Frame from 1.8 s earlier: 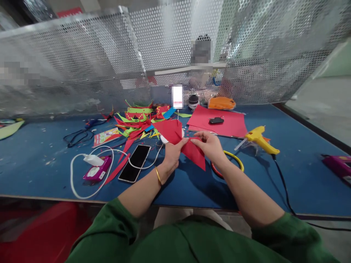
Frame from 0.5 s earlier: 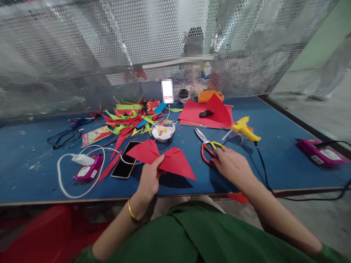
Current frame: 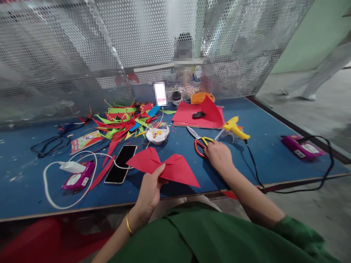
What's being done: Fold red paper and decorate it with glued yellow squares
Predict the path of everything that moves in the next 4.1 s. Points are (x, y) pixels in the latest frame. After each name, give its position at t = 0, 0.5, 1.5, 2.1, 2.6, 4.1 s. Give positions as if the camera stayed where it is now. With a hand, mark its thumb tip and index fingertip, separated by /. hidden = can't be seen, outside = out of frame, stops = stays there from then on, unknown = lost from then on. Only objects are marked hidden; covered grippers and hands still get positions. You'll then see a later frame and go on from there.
folded red paper: (163, 167) (180, 159) (185, 161) stops
left hand: (166, 164)/(164, 166) (182, 160)/(184, 165) (189, 190)/(183, 166) (183, 175)/(184, 170) (182, 169)/(184, 170) (183, 166)/(180, 170)
right hand: (208, 148)/(210, 150) (205, 161)/(204, 154) (210, 160)/(211, 147) (195, 168)/(189, 168) (196, 167)/(191, 167) (189, 166)/(192, 167)

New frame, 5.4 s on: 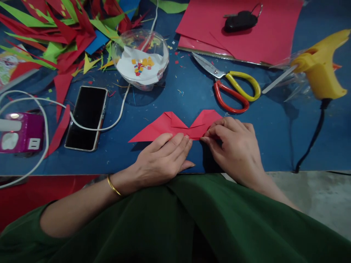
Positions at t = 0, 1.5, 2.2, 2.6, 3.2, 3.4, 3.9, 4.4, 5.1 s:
folded red paper: (189, 131) (192, 125) (188, 125) (188, 125) (186, 124) (186, 124) (187, 123) (187, 123) (191, 124)
left hand: (193, 162)/(193, 142) (196, 140)/(206, 130) (197, 144)/(204, 137) (195, 143)/(208, 134) (213, 158)/(224, 133) (212, 158)/(225, 133) (212, 157)/(223, 133) (213, 157)/(224, 131) (206, 158)/(211, 132)
right hand: (204, 135)/(208, 139) (216, 131)/(218, 135) (229, 131)/(233, 135) (232, 128)/(235, 133) (234, 126)/(237, 131) (236, 125)/(239, 131) (257, 128)/(258, 131) (226, 155)/(236, 127) (215, 157)/(226, 129)

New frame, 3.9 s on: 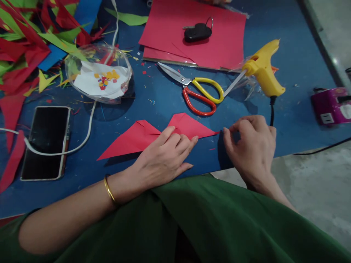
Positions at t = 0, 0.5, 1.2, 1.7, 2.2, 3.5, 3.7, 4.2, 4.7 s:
folded red paper: (162, 133) (162, 133) (165, 134) (162, 137) (161, 139) stops
left hand: (191, 163)/(197, 137) (191, 163)/(197, 136) (184, 165)/(185, 140) (173, 167)/(171, 145) (147, 149)/(148, 151) (135, 150)/(134, 156) (134, 150)/(134, 155) (132, 150)/(129, 156) (132, 150)/(127, 156)
right hand: (225, 129)/(227, 132) (203, 158)/(206, 132) (192, 163)/(197, 135) (179, 169)/(172, 147) (166, 171)/(163, 149) (156, 176)/(149, 151) (153, 175)/(145, 152) (153, 175)/(143, 153) (151, 176)/(141, 152)

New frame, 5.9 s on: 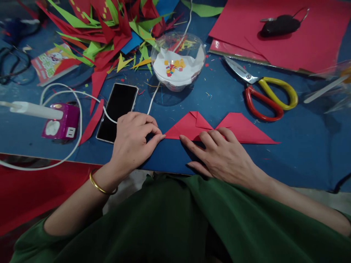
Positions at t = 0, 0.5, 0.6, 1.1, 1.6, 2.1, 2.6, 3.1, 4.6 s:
left hand: (164, 133)/(159, 136) (154, 137)/(155, 136) (172, 153)/(177, 145) (172, 161)/(174, 142) (180, 162)/(183, 142) (176, 162)/(178, 146) (177, 162)/(180, 146) (178, 162)/(179, 146) (214, 172)/(213, 139)
right hand: (189, 162)/(182, 137) (187, 163)/(182, 137) (188, 162)/(182, 136) (189, 162)/(182, 137) (188, 160)/(182, 135) (189, 159)/(182, 136) (190, 158)/(182, 137) (191, 157)/(183, 137) (228, 163)/(234, 139)

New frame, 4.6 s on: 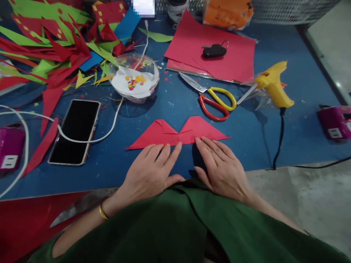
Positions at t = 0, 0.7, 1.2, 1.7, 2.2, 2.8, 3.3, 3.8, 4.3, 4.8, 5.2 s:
left hand: (184, 176)/(179, 144) (185, 174)/(179, 145) (176, 174)/(166, 147) (140, 170)/(125, 148) (184, 169)/(182, 146) (174, 153)/(180, 146) (177, 147)/(177, 144) (174, 142)/(174, 143) (175, 138)/(172, 141) stops
right hand: (195, 164)/(196, 141) (213, 158)/(225, 133) (185, 172)/(180, 146) (185, 171)/(180, 145) (196, 167)/(196, 141) (207, 148)/(201, 146) (190, 143)/(186, 147) (185, 139)/(185, 142) stops

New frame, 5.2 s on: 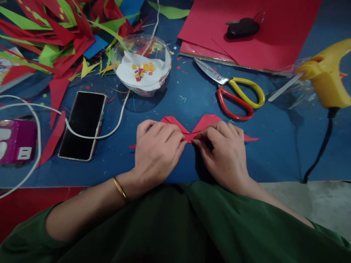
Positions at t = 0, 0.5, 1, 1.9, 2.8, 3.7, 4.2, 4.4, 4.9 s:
left hand: (186, 138)/(184, 142) (197, 165)/(192, 144) (199, 169)/(196, 143) (207, 172)/(205, 139) (212, 172)/(214, 138) (210, 168)/(215, 137) (210, 170)/(203, 140) (208, 170)/(205, 138) (209, 170)/(206, 137)
right hand: (197, 138)/(199, 141) (200, 137)/(201, 141) (204, 136)/(205, 142) (213, 136)/(215, 140) (231, 135)/(233, 137) (246, 157)/(241, 137) (201, 173)/(203, 140) (207, 175)/(209, 140) (225, 168)/(251, 131)

